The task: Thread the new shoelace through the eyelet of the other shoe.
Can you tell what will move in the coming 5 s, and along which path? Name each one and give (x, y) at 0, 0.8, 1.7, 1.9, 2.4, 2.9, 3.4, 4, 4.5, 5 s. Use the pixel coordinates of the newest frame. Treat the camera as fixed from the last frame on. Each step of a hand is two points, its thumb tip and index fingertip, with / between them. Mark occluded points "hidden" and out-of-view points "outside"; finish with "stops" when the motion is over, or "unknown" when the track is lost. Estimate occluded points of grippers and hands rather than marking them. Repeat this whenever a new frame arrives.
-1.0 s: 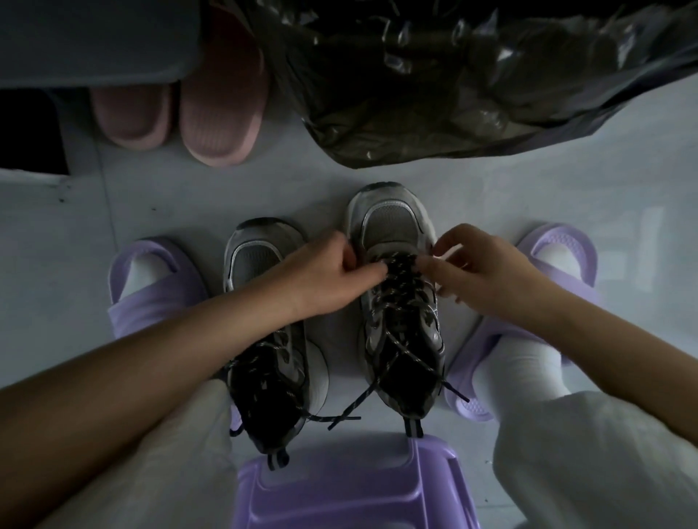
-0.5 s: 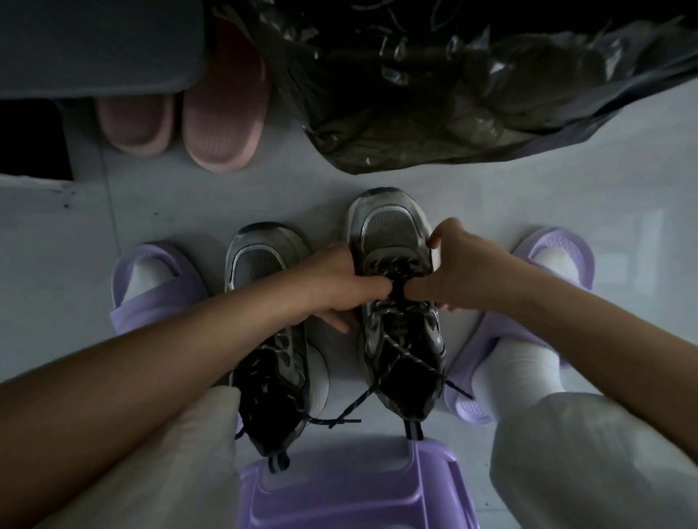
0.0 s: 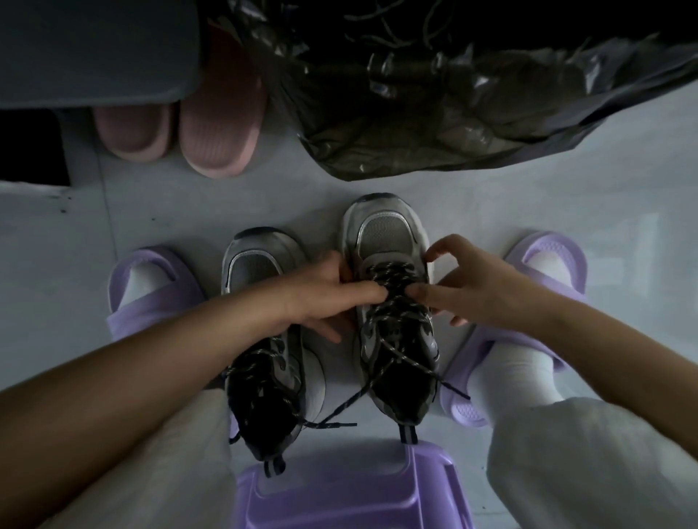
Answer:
left hand: (384, 288)/(366, 280) (380, 298)/(359, 299) (388, 374)/(388, 384) (391, 407)/(389, 416) (260, 293)/(255, 305) (241, 366)/(237, 357) (227, 353)/(222, 348) (234, 335)/(232, 331) (230, 315)/(232, 307) (228, 313)/(223, 305)
right hand: (408, 289)/(420, 262) (417, 301)/(424, 270) (464, 406)/(455, 401) (446, 406)/(456, 406) (356, 388)/(377, 403) (274, 366)/(282, 365) (272, 340)/(276, 342) (266, 329)/(275, 323) (265, 309)/(274, 294) (261, 311)/(278, 297)

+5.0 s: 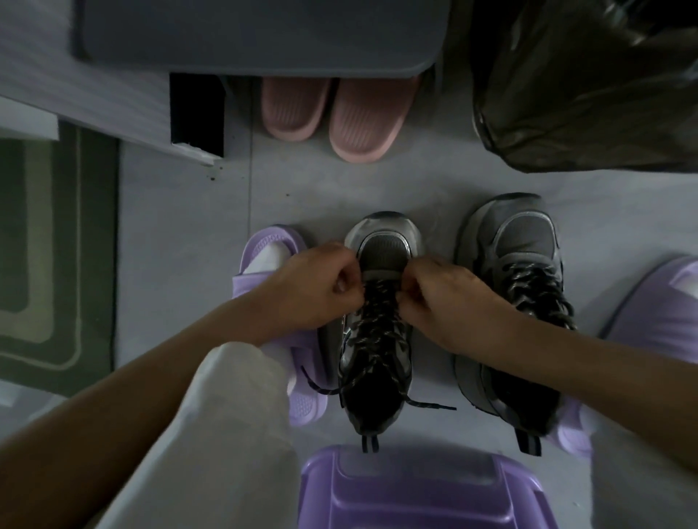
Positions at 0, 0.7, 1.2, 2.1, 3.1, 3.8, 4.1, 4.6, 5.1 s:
grey and silver sneaker with black laces: (521, 310) (521, 310) (521, 310) (518, 300) (517, 285) (517, 285) (505, 289) (535, 321) hidden
grey and silver sneaker with black laces: (380, 320) (380, 320) (381, 316) (401, 283) (398, 276) (401, 276) (399, 279) (415, 322) hidden
left hand: (356, 289)/(352, 280) (370, 284)/(362, 294) (379, 324)/(351, 326) (378, 306)/(365, 304) (397, 360)/(389, 357) (421, 364)/(402, 355) (438, 369)/(408, 368) (476, 380)/(449, 368) unknown
right hand: (391, 292)/(406, 281) (383, 276)/(398, 282) (381, 330)/(400, 292) (537, 335)/(546, 276) (420, 342)/(423, 345) (481, 379)/(540, 393) (468, 347)/(487, 337) (515, 396)/(519, 359) unknown

